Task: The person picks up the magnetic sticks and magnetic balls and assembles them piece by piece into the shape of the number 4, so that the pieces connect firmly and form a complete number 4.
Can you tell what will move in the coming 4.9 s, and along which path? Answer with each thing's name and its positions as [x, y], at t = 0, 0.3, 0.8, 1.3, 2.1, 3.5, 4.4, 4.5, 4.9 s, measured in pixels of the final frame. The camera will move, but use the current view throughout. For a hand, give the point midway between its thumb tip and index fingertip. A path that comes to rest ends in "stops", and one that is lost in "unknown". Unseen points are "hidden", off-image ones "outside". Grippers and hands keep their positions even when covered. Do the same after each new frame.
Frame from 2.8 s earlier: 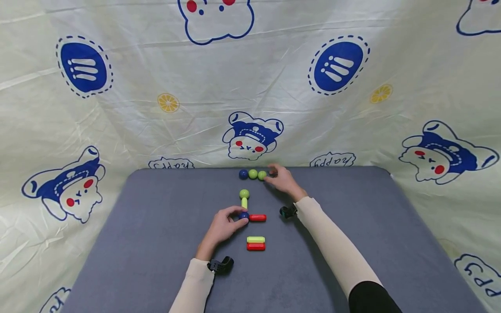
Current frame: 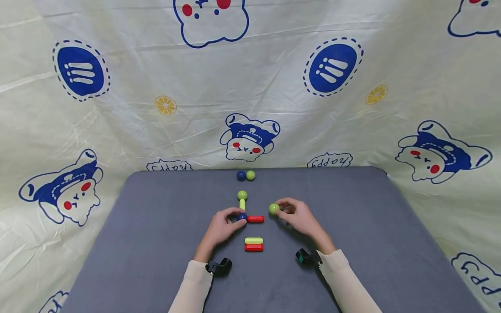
green magnetic ball: [274, 210] [274, 211] [273, 214] [271, 217] stops
right hand: [284, 208] [284, 209] [282, 212] [280, 215] [278, 216] [280, 211] [262, 230] [261, 232] [260, 236]

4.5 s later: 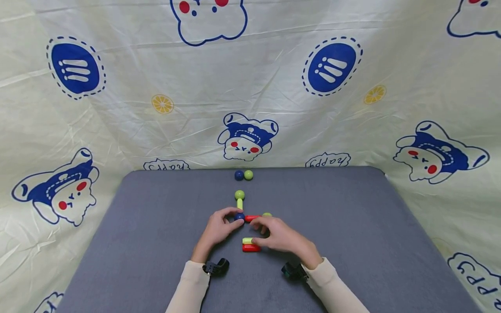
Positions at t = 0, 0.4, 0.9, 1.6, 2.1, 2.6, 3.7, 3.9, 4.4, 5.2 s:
yellow-green magnetic stick: [249, 241] [249, 241] [251, 240] [252, 240] [254, 234] [256, 217] [262, 202] [262, 200] [265, 198] [271, 196]
right hand: [259, 232] [258, 236] [259, 238] [260, 238] [261, 233] [264, 216] [270, 198] [270, 196] [273, 193] [279, 191]

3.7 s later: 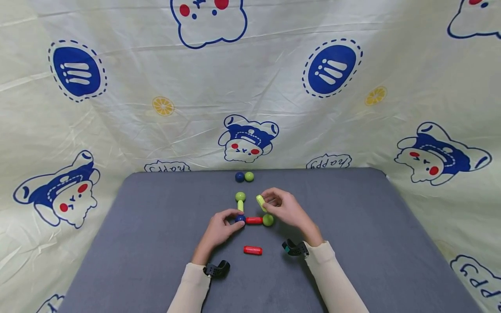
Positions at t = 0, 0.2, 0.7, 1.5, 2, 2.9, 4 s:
yellow-green magnetic stick: [262, 203] [262, 202] [265, 199] [271, 198] [272, 198] [272, 199] [268, 203]
right hand: [270, 200] [270, 197] [273, 194] [280, 193] [281, 193] [281, 195] [277, 198]

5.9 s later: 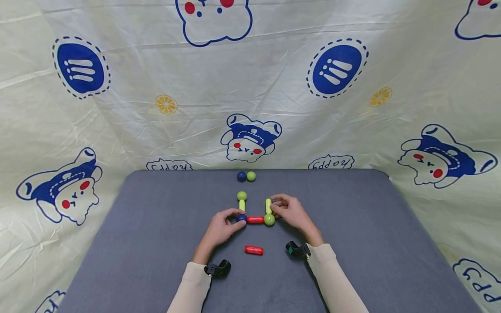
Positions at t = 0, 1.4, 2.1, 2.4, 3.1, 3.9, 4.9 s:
green magnetic ball: [251, 176] [251, 176] [251, 176] [251, 176] [251, 175] [253, 176] [266, 186]
right hand: [279, 201] [269, 188] [255, 173] [257, 171] [260, 173] [262, 175] [274, 185]

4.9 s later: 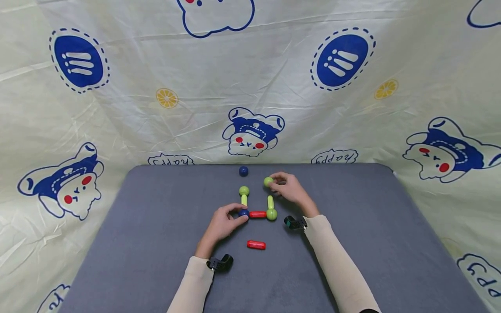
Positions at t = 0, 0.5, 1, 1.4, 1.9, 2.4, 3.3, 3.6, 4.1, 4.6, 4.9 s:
right hand: [277, 181] [280, 186] [281, 186] [280, 188] [281, 189] [279, 188] [278, 189] [279, 189] [279, 189] [285, 190] [288, 197]

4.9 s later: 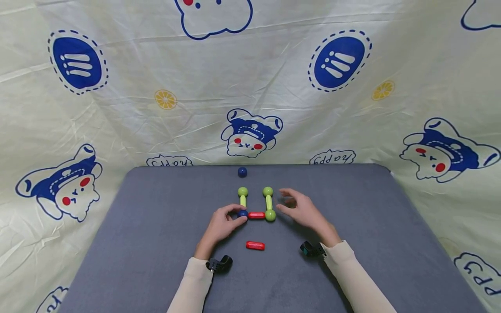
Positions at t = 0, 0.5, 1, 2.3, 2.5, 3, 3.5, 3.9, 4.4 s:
red magnetic stick: [255, 245] [255, 245] [255, 245] [256, 245] [260, 244] [271, 233] [282, 224] [281, 224] [277, 228]
right hand: [286, 198] [282, 220] [267, 243] [266, 245] [269, 243] [280, 233] [290, 225] [290, 224] [286, 228]

